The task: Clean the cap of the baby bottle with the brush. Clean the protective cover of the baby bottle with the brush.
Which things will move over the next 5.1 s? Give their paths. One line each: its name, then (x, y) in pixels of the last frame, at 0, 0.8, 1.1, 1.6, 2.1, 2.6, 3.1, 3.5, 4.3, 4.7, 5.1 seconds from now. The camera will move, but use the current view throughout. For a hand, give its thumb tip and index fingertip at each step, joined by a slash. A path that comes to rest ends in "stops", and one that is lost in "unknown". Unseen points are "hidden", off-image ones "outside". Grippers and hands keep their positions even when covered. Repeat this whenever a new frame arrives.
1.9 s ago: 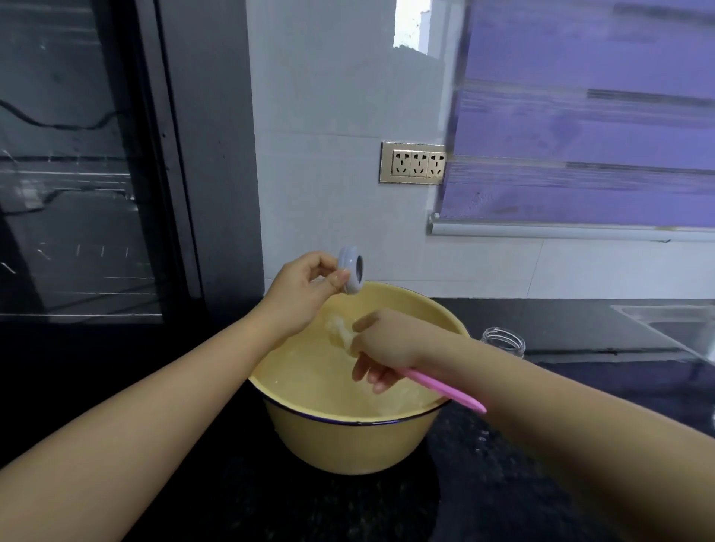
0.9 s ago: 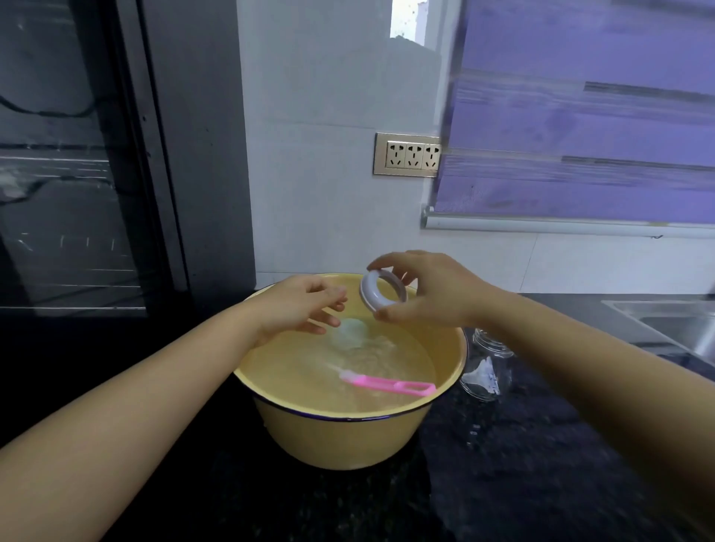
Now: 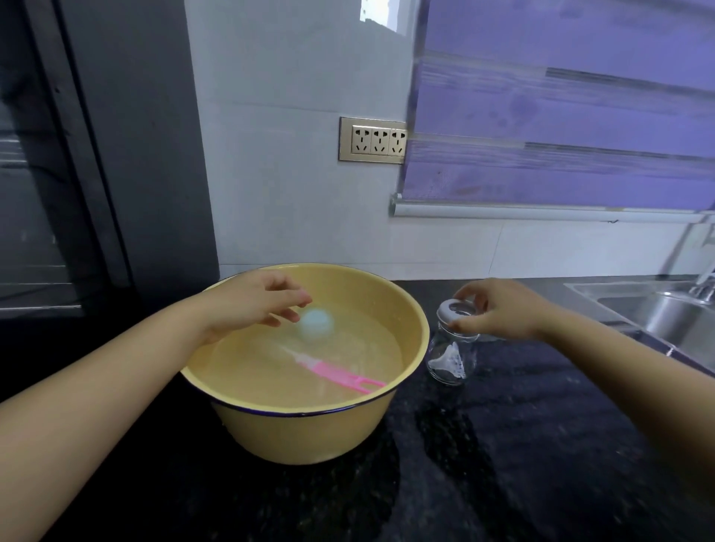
pink-handled sponge brush: (323, 369) (323, 369) (326, 356) (348, 292) (362, 292) (358, 308) (351, 336) (367, 281) (342, 339) (330, 295) (319, 296)
light blue dome cover: (316, 324) (316, 324) (316, 324) (316, 324) (324, 333) (301, 345) (291, 327) (280, 312) (288, 317) stops
left hand: (307, 293)/(309, 303) (303, 299)/(302, 306) (297, 302)/(297, 307) (310, 324)/(312, 321) (304, 347)/(325, 322) (322, 344)/(312, 341) (299, 349)/(298, 331) (289, 341)/(279, 301) (284, 344)/(305, 302) (288, 339)/(306, 288) (291, 340)/(303, 298)
right hand: (445, 321)/(453, 308) (336, 326)/(343, 314) (323, 364)/(310, 333) (343, 286)/(341, 280) (352, 283)/(357, 283) (356, 304)/(343, 299) (345, 332)/(339, 338) (362, 275)/(336, 256) (351, 333)/(323, 327) (319, 309)/(347, 312) (342, 283)/(304, 281)

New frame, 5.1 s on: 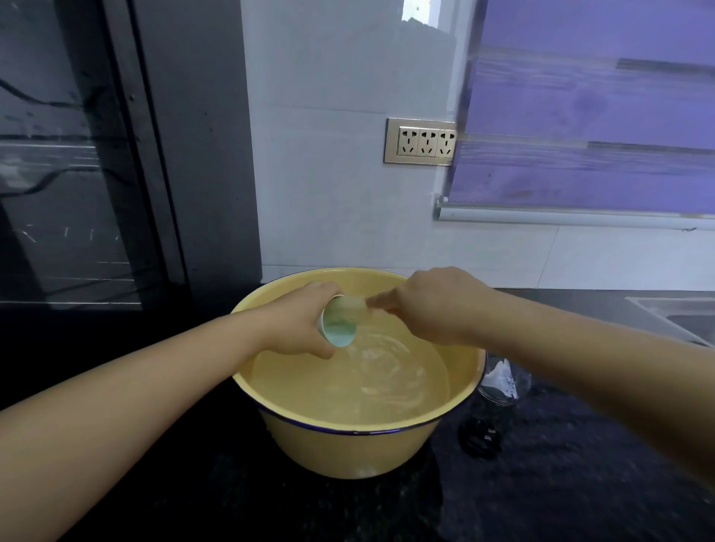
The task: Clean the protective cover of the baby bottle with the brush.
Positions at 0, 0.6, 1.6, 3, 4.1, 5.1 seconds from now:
pink-handled sponge brush: (374, 307) (388, 318) (391, 306) hidden (388, 257) (434, 298)
light blue dome cover: (337, 321) (333, 300) (343, 308) (333, 333) (362, 278) (365, 249)
left hand: (335, 347)/(346, 303) (335, 330)/(338, 286) (340, 336)/(351, 289) (346, 316)/(336, 340) (357, 275)/(367, 271) (357, 263)/(367, 262)
right hand: (391, 292)/(351, 287) (358, 309)/(347, 329) (376, 301)/(357, 314) (409, 348)/(396, 350) (377, 262)/(349, 233) (392, 267)/(392, 276)

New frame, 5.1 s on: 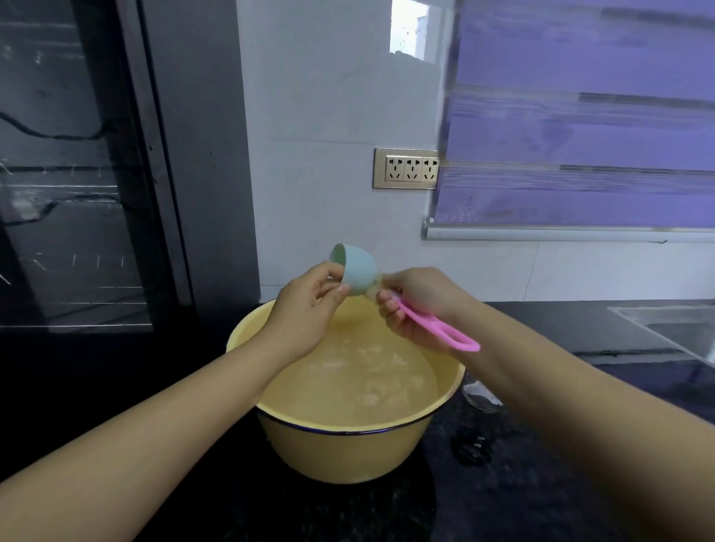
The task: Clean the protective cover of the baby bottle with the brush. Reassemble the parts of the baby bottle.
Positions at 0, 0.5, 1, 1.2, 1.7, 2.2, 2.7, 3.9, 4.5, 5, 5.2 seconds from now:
pale lavender screw ring cap: (499, 344) (499, 344) (499, 344) (499, 344) (499, 344) (499, 344) (499, 344) (380, 252) (358, 298) stops
pink-handled sponge brush: (411, 311) (423, 349) (349, 386) stops
light blue dome cover: (354, 269) (362, 284) (365, 295) (376, 296) (487, 314) (486, 431) (477, 434) stops
clear glass baby bottle: (484, 393) (484, 393) (484, 393) (484, 393) (484, 393) (484, 393) (508, 385) (365, 278) (324, 305) stops
translucent silicone nipple: (481, 393) (481, 393) (481, 393) (481, 393) (481, 393) (487, 392) (492, 390) hidden (319, 313) stops
left hand: (348, 282)/(357, 281) (340, 279)/(352, 274) (344, 284)/(356, 286) (350, 285)/(356, 291) (349, 295)/(349, 286) (353, 304)/(353, 298) (354, 306)/(353, 298) (385, 305)/(371, 252) (336, 326)/(337, 273) stops
right hand: (379, 285)/(379, 293) (373, 320)/(365, 325) (355, 313)/(355, 253) (366, 306)/(369, 264) (485, 314)/(463, 286) (487, 452)/(455, 396) (485, 353)/(492, 326) (347, 273)/(366, 226) (351, 258)/(369, 311) (362, 259)/(356, 294) (349, 281)/(348, 280)

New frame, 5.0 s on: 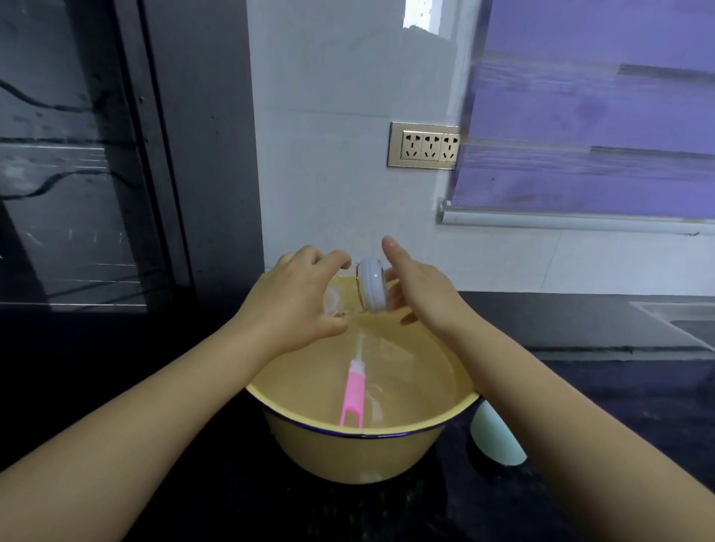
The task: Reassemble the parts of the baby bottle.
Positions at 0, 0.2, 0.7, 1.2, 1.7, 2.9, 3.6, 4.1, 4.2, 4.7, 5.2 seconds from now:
pale lavender screw ring cap: (372, 285) (373, 286) (375, 280) (388, 277) (415, 262) (417, 239) (405, 219) (408, 227) (400, 227) (397, 219) (386, 216)
clear glass baby bottle: (338, 294) (340, 295) (342, 296) (353, 263) (411, 216) (388, 197) (377, 164) (384, 162) (375, 163) (366, 153) (355, 153)
translucent silicone nipple: (332, 301) (333, 302) (337, 302) (335, 264) (406, 201) (389, 206) (376, 179) (377, 181) (383, 175) (368, 181) (368, 180)
left hand: (350, 312)/(352, 253) (349, 313)/(354, 253) (352, 313)/(356, 254) (371, 297)/(370, 216) (447, 193)/(399, 170) (414, 159)/(383, 173) (388, 121)/(373, 130) (393, 121)/(390, 131) (385, 116)/(376, 129) (388, 112)/(372, 119) (368, 121)/(365, 138)
right hand: (380, 240)/(371, 280) (365, 265)/(362, 264) (351, 266)/(365, 269) (387, 239)/(373, 276) (436, 221)/(381, 234) (404, 220)/(405, 234) (384, 269)/(378, 208) (347, 270)/(375, 223) (353, 277)/(371, 243) (342, 278)/(356, 252) (333, 291)/(357, 198)

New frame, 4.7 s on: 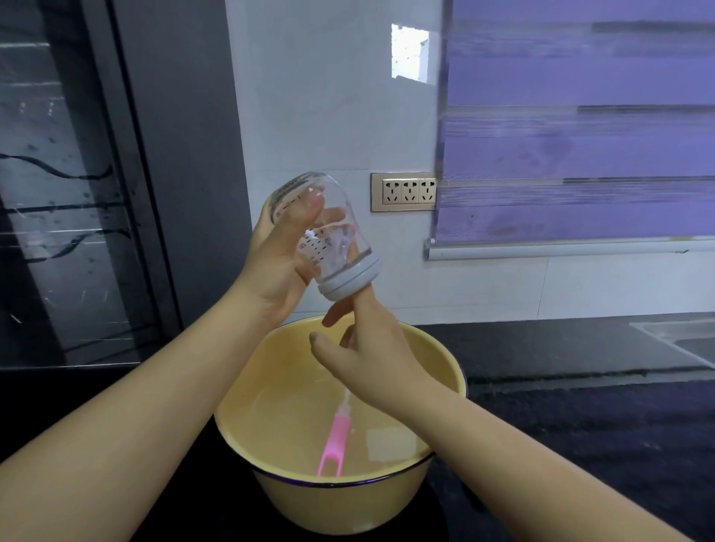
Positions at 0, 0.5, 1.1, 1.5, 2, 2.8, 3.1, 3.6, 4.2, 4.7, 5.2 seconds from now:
pale lavender screw ring cap: (350, 277) (340, 276) (349, 295) (349, 306) (328, 285) (356, 309) (346, 301) (329, 280) (332, 291) (337, 302) (319, 286)
clear glass baby bottle: (317, 225) (309, 225) (323, 244) (325, 255) (296, 246) (327, 258) (312, 256) (297, 247) (298, 253) (309, 257) (285, 249)
translucent silicone nipple: (325, 245) (325, 244) (326, 261) (334, 261) (309, 260) (338, 272) (326, 271) (307, 263) (312, 264) (303, 252) (300, 270)
left hand: (329, 194)/(330, 189) (320, 197)/(323, 207) (328, 206)/(332, 206) (331, 226)/(333, 217) (287, 206)/(313, 226) (337, 226)/(333, 221) (314, 225)/(320, 227) (275, 209)/(315, 225) (289, 213)/(314, 227) (310, 219)/(305, 219) (271, 211)/(289, 221)
right hand: (313, 329)/(326, 304) (303, 343)/(321, 257) (319, 339)/(331, 307) (300, 344)/(306, 337) (310, 354)/(303, 293) (309, 352)/(323, 342) (294, 352)/(290, 311) (329, 367)/(325, 279) (338, 326)/(326, 288) (354, 353)/(348, 334) (340, 344)/(323, 269)

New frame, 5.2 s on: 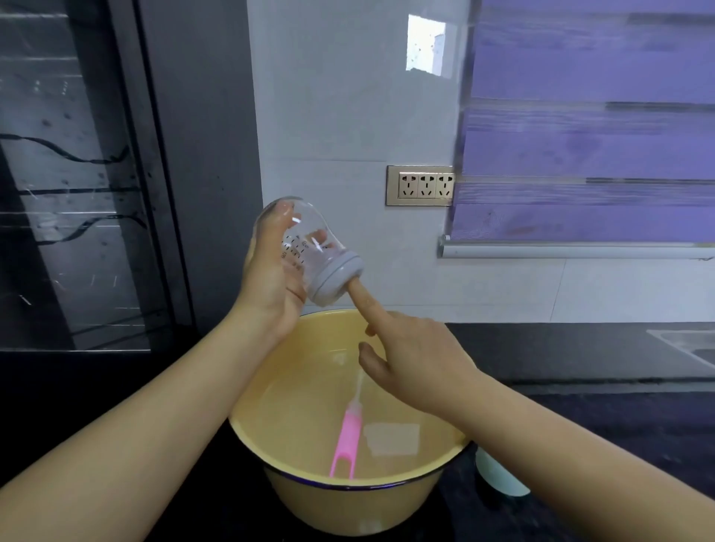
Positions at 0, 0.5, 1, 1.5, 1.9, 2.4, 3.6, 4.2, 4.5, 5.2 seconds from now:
pale lavender screw ring cap: (335, 279) (362, 305) (339, 288) (330, 289) (353, 295) (357, 299) (351, 319) (328, 300) (331, 304) (336, 299)
clear glass baby bottle: (302, 240) (327, 261) (302, 256) (300, 263) (324, 260) (329, 276) (326, 296) (293, 285) (302, 291) (305, 286)
translucent silicone nipple: (316, 263) (337, 262) (317, 273) (323, 270) (329, 267) (345, 292) (343, 315) (316, 298) (334, 308) (345, 303)
left hand: (291, 199)/(307, 211) (322, 233)/(326, 229) (284, 220)/(304, 234) (283, 227)/(323, 252) (311, 218)/(341, 235) (326, 235)/(343, 266) (330, 258)/(345, 284) (284, 246)/(300, 263) (303, 252)/(327, 272) (297, 249)/(315, 267)
right hand: (356, 340)/(342, 263) (323, 346)/(330, 340) (350, 331)/(331, 294) (395, 320)/(341, 279) (361, 323)/(350, 296) (315, 320)/(325, 326) (322, 343)/(336, 337) (321, 321)/(320, 312) (335, 311)/(333, 315) (350, 293)/(346, 318)

